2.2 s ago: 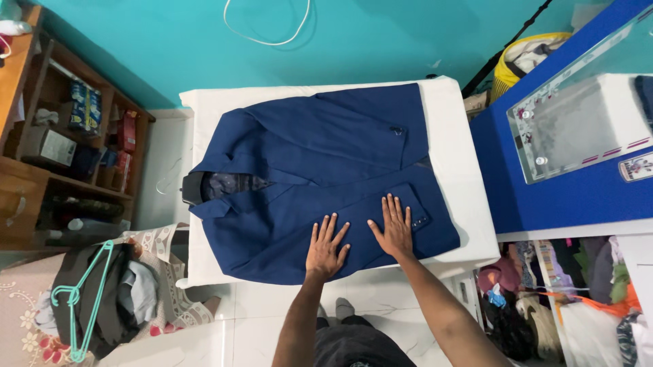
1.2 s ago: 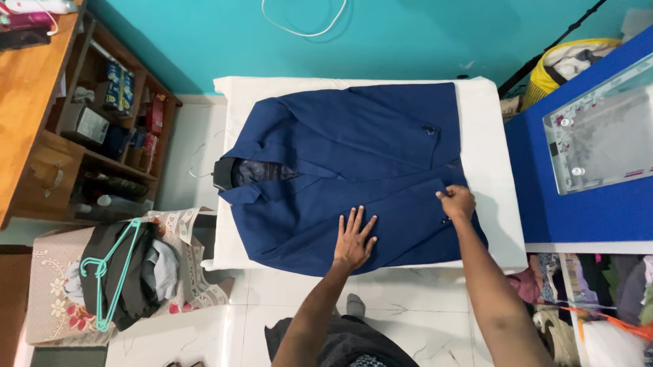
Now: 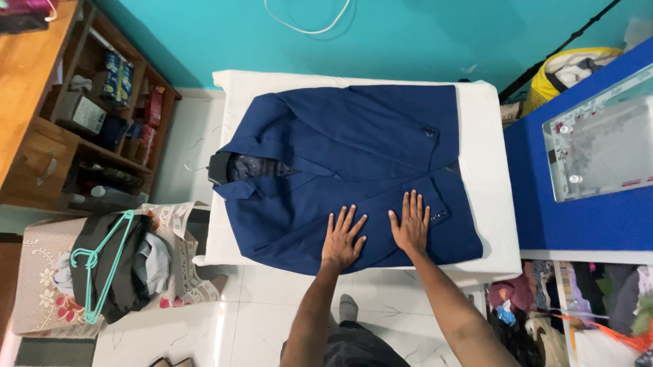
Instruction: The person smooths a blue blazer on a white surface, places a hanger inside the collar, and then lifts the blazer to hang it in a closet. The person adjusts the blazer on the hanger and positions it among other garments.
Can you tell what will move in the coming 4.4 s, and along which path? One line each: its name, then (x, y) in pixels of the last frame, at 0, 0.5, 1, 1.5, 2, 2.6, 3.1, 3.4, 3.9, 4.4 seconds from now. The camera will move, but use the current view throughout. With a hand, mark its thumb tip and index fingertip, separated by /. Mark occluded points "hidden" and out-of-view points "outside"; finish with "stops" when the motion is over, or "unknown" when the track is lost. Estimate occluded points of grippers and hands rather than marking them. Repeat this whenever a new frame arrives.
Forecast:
left hand: (365, 237)/(365, 214) (313, 239)/(310, 216) (309, 228)/(302, 213) (296, 138)/(290, 114) (288, 123)/(283, 110) (332, 124)/(328, 107) (334, 140)/(327, 120) (349, 169)/(339, 148) (355, 211)/(347, 188) (356, 212)/(347, 190)
right hand: (391, 211)/(408, 192) (390, 212)/(407, 193) (390, 208)/(408, 191) (428, 153)/(442, 150) (436, 141)/(442, 141) (412, 134)/(423, 122) (386, 145)/(401, 129) (374, 168)/(388, 146) (361, 206)/(372, 183) unknown

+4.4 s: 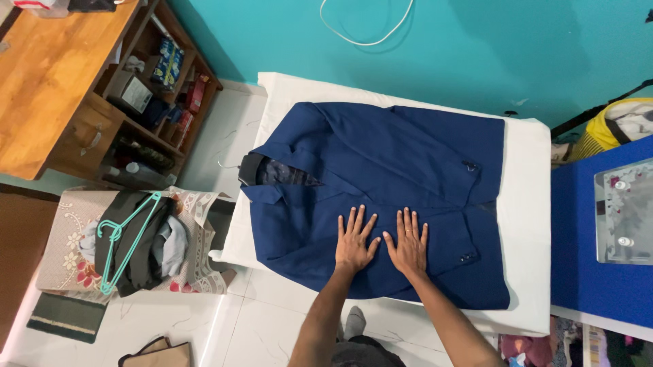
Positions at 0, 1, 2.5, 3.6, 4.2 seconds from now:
navy blue blazer: (377, 202) (379, 210) (386, 201) (378, 202) (391, 210)
black suit hanger: (249, 169) (249, 169) (249, 169) (255, 151) (322, 106)
left hand: (379, 238)/(374, 213) (266, 246)/(241, 238) (262, 203)/(252, 192) (262, 163)/(250, 161) (325, 120)/(312, 111)

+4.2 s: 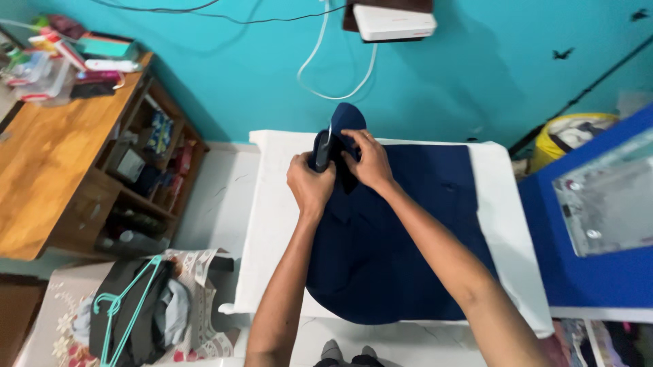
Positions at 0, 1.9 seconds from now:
navy blue blazer: (393, 232) (473, 151)
right hand: (344, 154)/(344, 131) outside

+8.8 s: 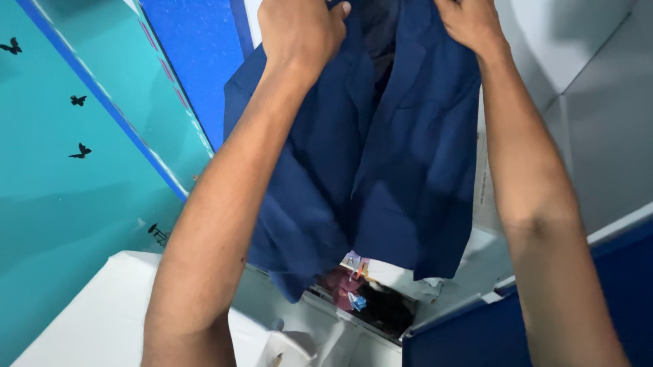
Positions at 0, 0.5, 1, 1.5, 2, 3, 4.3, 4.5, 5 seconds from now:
navy blue blazer: (357, 148) (359, 141) (361, 135) (360, 136) (359, 134) (353, 126) (366, 141) (361, 140) (368, 142)

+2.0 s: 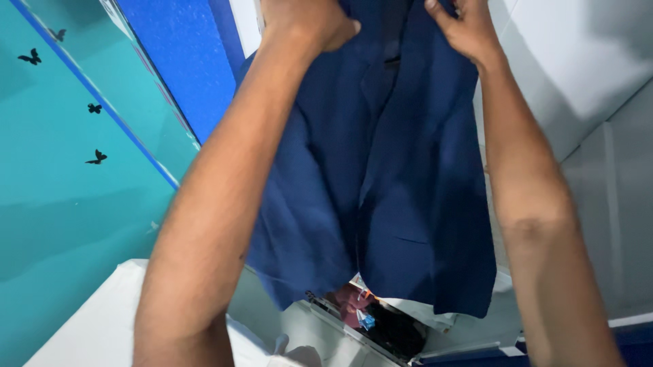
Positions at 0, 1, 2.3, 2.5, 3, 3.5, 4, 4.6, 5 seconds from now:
navy blue blazer: (369, 163) (363, 155) (378, 165) (373, 163) (381, 163) (423, 139) (394, 148) (388, 154) (383, 147)
left hand: (352, 23)/(328, 2) (301, 198)/(279, 169) (438, 275)/(408, 246) (423, 270)/(404, 261) (428, 254)/(422, 240) (497, 189)/(492, 180) (384, 205)/(379, 198) (387, 251)/(371, 252) (449, 213)/(454, 204)
right hand: (429, 2)/outside (464, 102)/(447, 106) (425, 187)/(417, 190) (426, 192)/(416, 189) (443, 191)/(438, 186) (515, 137)/(518, 136) (430, 144)/(444, 128) (464, 169)/(487, 155) (497, 204)/(526, 206)

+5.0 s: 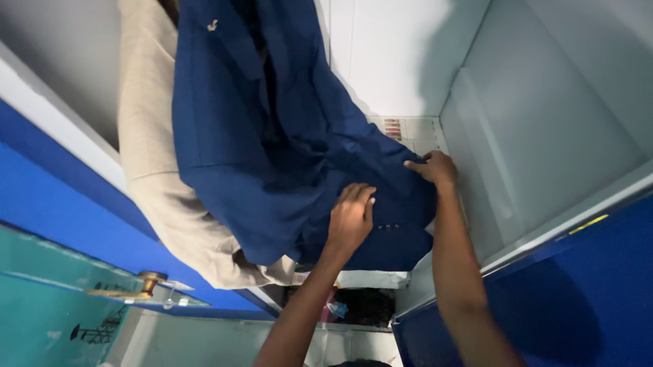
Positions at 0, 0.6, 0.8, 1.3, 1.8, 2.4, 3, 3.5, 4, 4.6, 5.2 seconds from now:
navy blue blazer: (286, 153) (280, 147) (278, 144) (272, 150) (272, 145) (267, 147) (275, 143) (271, 141) (275, 140) (276, 147) (274, 147)
left hand: (371, 199)/(372, 189) (379, 193)/(377, 178) (386, 183)/(384, 167) (380, 182)/(375, 170) (382, 182)/(382, 170) (350, 184)/(348, 182) (391, 249)/(381, 197) (342, 205)/(349, 177) (343, 207)/(352, 174) (406, 256)/(417, 222) (370, 204)/(375, 197)
right hand: (406, 167)/(429, 159) (403, 165)/(417, 158) (407, 135)/(420, 125) (395, 137)/(410, 116) (411, 164)/(416, 160) (427, 243)/(437, 244) (406, 208)/(407, 207) (417, 223)/(412, 217) (403, 228)/(403, 198) (435, 186)/(435, 180) (432, 193)/(431, 192)

